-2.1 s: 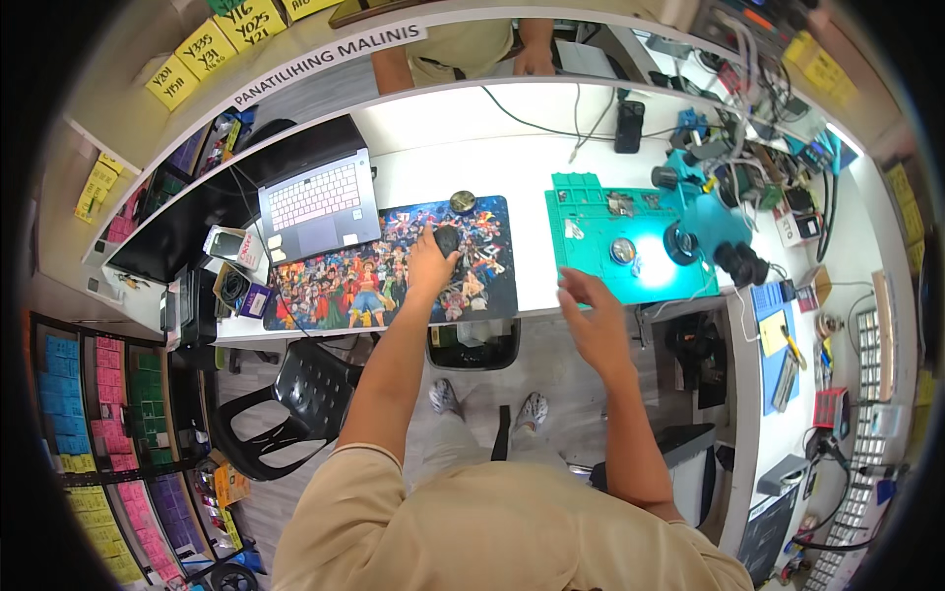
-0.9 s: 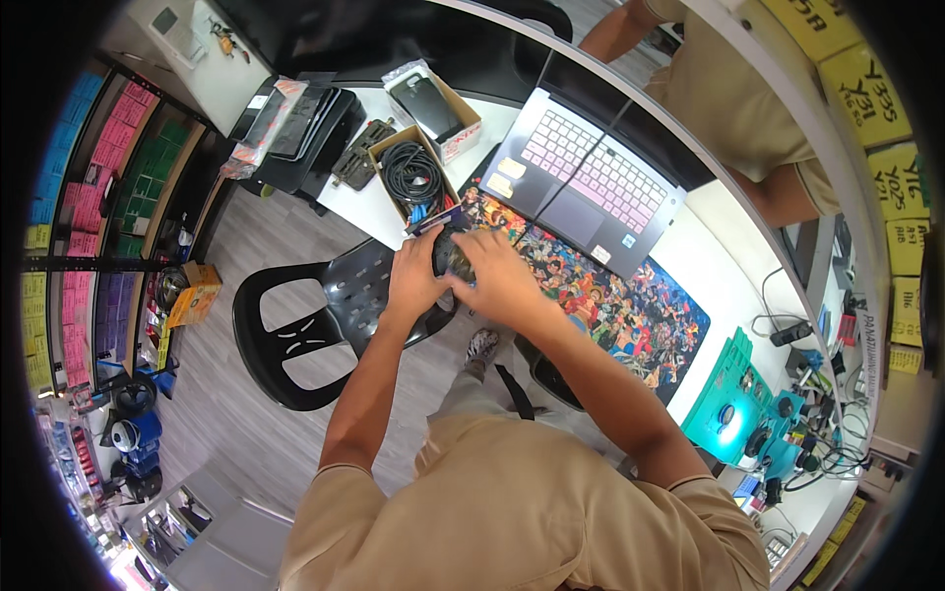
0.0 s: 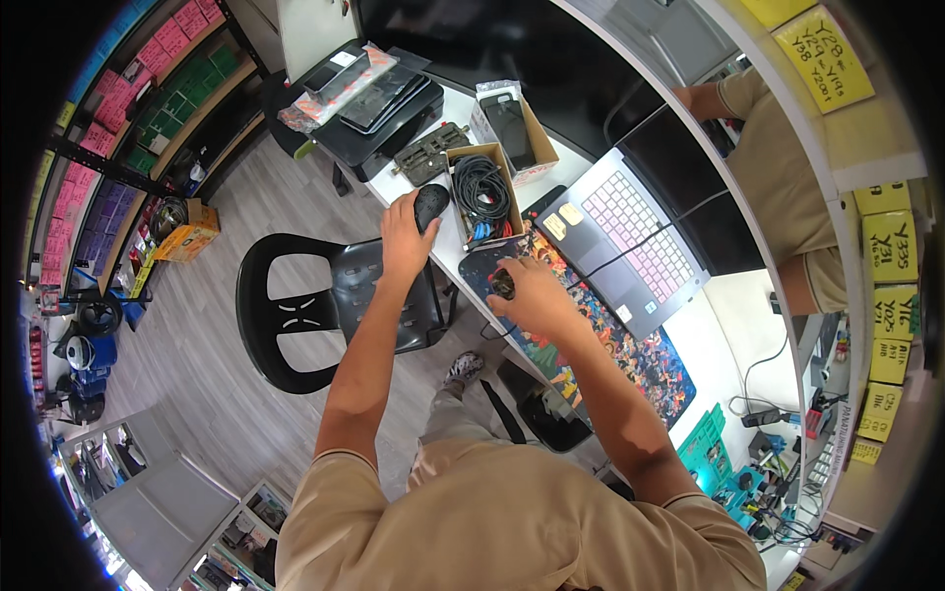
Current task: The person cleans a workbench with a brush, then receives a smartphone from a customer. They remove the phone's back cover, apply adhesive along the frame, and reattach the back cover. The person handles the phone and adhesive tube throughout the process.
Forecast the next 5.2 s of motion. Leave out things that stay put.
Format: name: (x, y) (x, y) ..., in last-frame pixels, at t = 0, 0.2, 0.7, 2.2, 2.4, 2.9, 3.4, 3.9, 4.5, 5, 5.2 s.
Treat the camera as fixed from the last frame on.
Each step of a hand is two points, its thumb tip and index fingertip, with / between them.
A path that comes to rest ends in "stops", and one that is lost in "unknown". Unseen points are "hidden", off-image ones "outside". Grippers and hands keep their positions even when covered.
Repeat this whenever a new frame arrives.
small round metal tin: (503, 284) (491, 288) (528, 297) (462, 229) stops
purple cardboard box of cables: (483, 195) (483, 195) (486, 194) (508, 182) stops
left hand: (438, 222)/(414, 189) (440, 212)/(409, 184) (471, 216)/(449, 188) (553, 348)/(550, 349) (594, 358)/(589, 352) (594, 426)/(588, 420) (513, 441)/(502, 434) (509, 434)/(499, 427) (548, 426)/(540, 419) (614, 455)/(612, 450) (629, 511)/(626, 506)
right hand: (496, 301)/(505, 263) (482, 308)/(492, 265) (513, 313)/(528, 272) (627, 431)/(628, 426) (643, 456)/(643, 452) (665, 395)/(662, 388) (638, 334)/(639, 327) (543, 423)/(544, 420) (650, 460)/(638, 461) (592, 552)/(586, 547) (619, 575)/(612, 569)

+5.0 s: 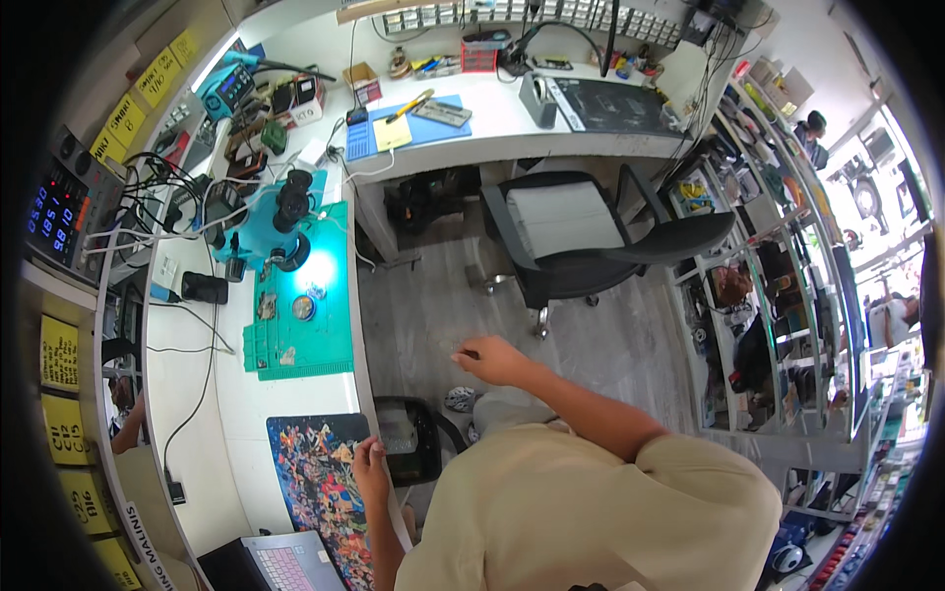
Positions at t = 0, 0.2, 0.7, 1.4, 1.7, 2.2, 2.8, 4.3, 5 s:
colorful anime desk mat: (328, 495) (328, 495) (328, 495) (328, 495) (328, 495) (328, 495) (328, 495) (358, 546) (347, 555)
yellow-handled paintbrush: (411, 105) (411, 105) (407, 112) (409, 107) (330, 363) (249, 508) hidden (254, 441) (238, 419)
left hand: (374, 443)/(375, 436) (386, 385)/(388, 376) (439, 429)/(438, 431) (448, 422)/(452, 426) (423, 432)/(423, 430) (460, 486)/(460, 484) (458, 453)/(460, 452) (298, 505)/(302, 512) (291, 549)/(293, 550)
right hand: (456, 358)/(460, 357) (444, 291)/(449, 294) (412, 114)/(404, 111) (404, 95)/(411, 105) (330, 334)/(330, 347) (246, 493)/(243, 496) (230, 446)/(230, 463) (260, 429)/(260, 430) (245, 408)/(246, 404)

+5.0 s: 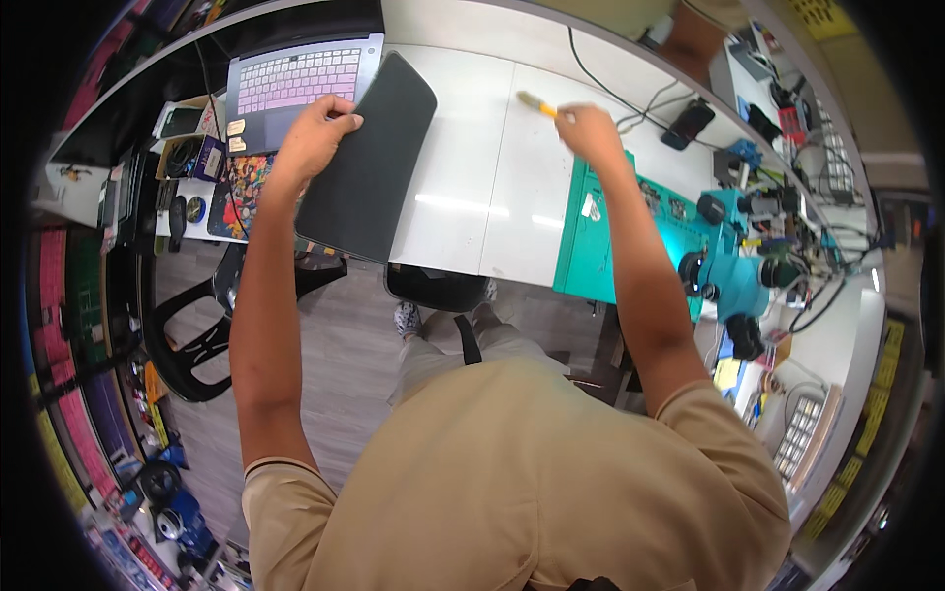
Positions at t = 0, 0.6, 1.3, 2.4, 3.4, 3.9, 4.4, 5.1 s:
yellow-handled paintbrush: (548, 109) (444, 295) (510, 208) (572, 133) (497, 106) (402, 98) (428, 208) (401, 242)
left hand: (358, 119)/(354, 117) (360, 117)/(361, 114) (371, 114)/(367, 111) (382, 119)/(377, 118) (353, 137)/(346, 136) (281, 128)/(279, 129) (299, 119)/(295, 119) (312, 107)/(308, 107)
right hand: (558, 125)/(557, 123) (472, 294)/(479, 293) (533, 219)/(532, 212) (566, 149)/(570, 152) (522, 86)/(522, 85) (422, 103)/(412, 102) (455, 197)/(455, 201) (432, 250)/(440, 241)

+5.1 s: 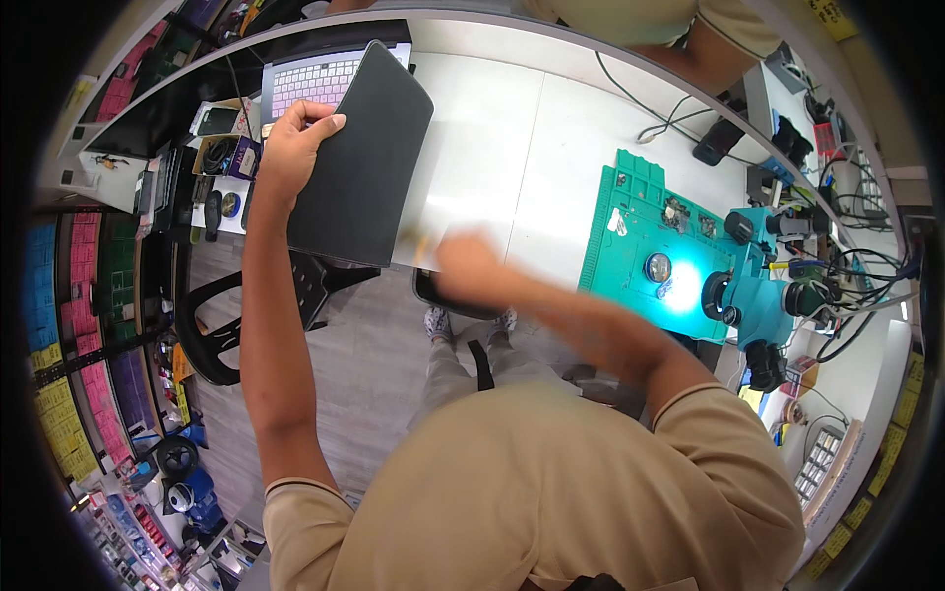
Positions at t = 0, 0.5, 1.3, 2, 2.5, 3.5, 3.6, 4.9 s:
colorful anime desk mat: (351, 170) (343, 182) (331, 191) (383, 195) (373, 192) (370, 195) (370, 194) (354, 200)
yellow-handled paintbrush: (425, 248) (440, 133) (433, 257) (694, 168) (618, 133) (541, 161) (515, 197) (547, 307)
left hand: (337, 116)/(334, 116) (310, 144)/(304, 146) (284, 156)/(280, 158) (494, 188)/(485, 182) (458, 156)/(450, 155) (398, 143)/(393, 143) (395, 139)/(390, 139) (455, 145)/(453, 142)
right hand: (455, 258)/(464, 249) (470, 131)/(459, 127) (460, 241)/(445, 244) (682, 179)/(682, 178) (633, 149)/(631, 143) (564, 178)/(562, 175) (550, 191)/(549, 188) (534, 330)/(544, 314)

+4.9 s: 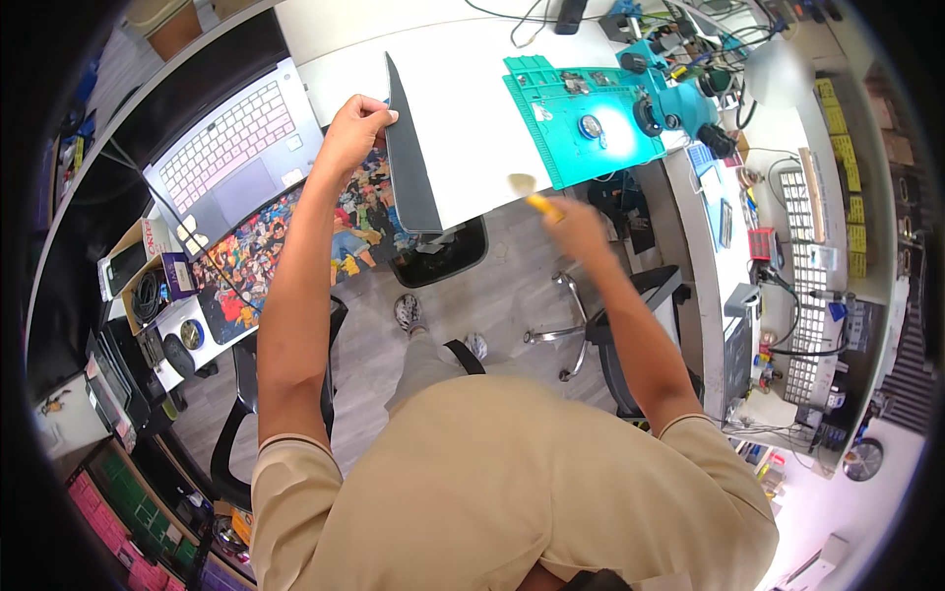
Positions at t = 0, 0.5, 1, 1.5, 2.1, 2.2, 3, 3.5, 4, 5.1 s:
colorful anime desk mat: (317, 229) (367, 199) (367, 199) hidden hidden hidden hidden hidden hidden hidden
yellow-handled paintbrush: (539, 202) (522, 319) (585, 401) (574, 520) (601, 575) (596, 574) hidden hidden hidden hidden
smartphone: hidden hidden hidden outside outside outside outside outside outside (683, 579)
dark green phone case: hidden hidden hidden outside outside outside outside outside outside (683, 579)
left hand: (395, 112)/(388, 114) (506, 208)/(496, 208) (474, 349)/(467, 350) (628, 422)/(617, 417) (647, 466)/(636, 461) (661, 479)/(652, 474) (673, 583)/(670, 582) outside (673, 589)/(663, 589) (700, 569)/(682, 583)
right hand: (543, 226)/(539, 210) (535, 331)/(531, 320) (584, 416)/(576, 420) (572, 522)/(564, 522) (601, 581)/(592, 576) (596, 581)/(586, 576) (574, 578)/(572, 579) (587, 589)/(584, 590) outside (666, 590)/(668, 582)

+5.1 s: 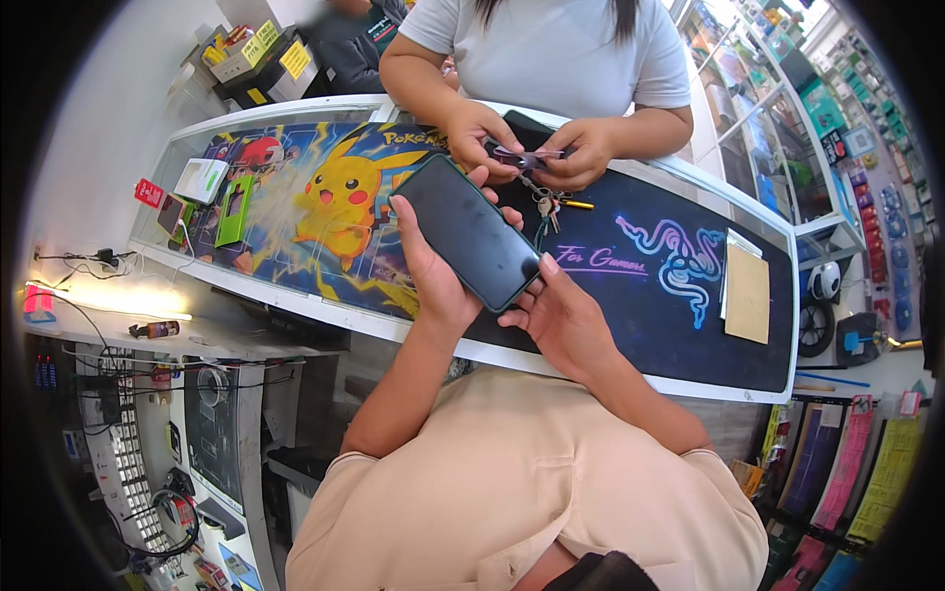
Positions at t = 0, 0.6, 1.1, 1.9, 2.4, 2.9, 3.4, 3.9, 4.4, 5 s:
smartphone: (467, 232) (464, 236) (513, 244) (605, 266) (613, 277) (621, 262) (605, 270) (598, 264) (705, 247) (685, 261)
dark green phone case: (467, 232) (464, 236) (512, 244) (605, 266) (613, 277) (620, 262) (604, 270) (593, 263) (588, 269) (626, 245)
left hand: (389, 201)/(483, 175) (381, 197)/(494, 180) (439, 190)/(539, 187) (565, 229)/(575, 191) (568, 229)/(586, 220) (574, 243)/(583, 221) (560, 243)/(572, 234) (570, 230)/(573, 236) (544, 232)/(548, 225) (642, 294)/(646, 263)
right hand: (549, 258)/(512, 252) (567, 272)/(540, 268) (572, 258)/(556, 247) (617, 267)/(610, 245) (627, 270)/(614, 248) (599, 251)/(615, 236) (584, 275)/(609, 244) (577, 295)/(595, 220) (758, 220)/(712, 174) (752, 212)/(681, 176)

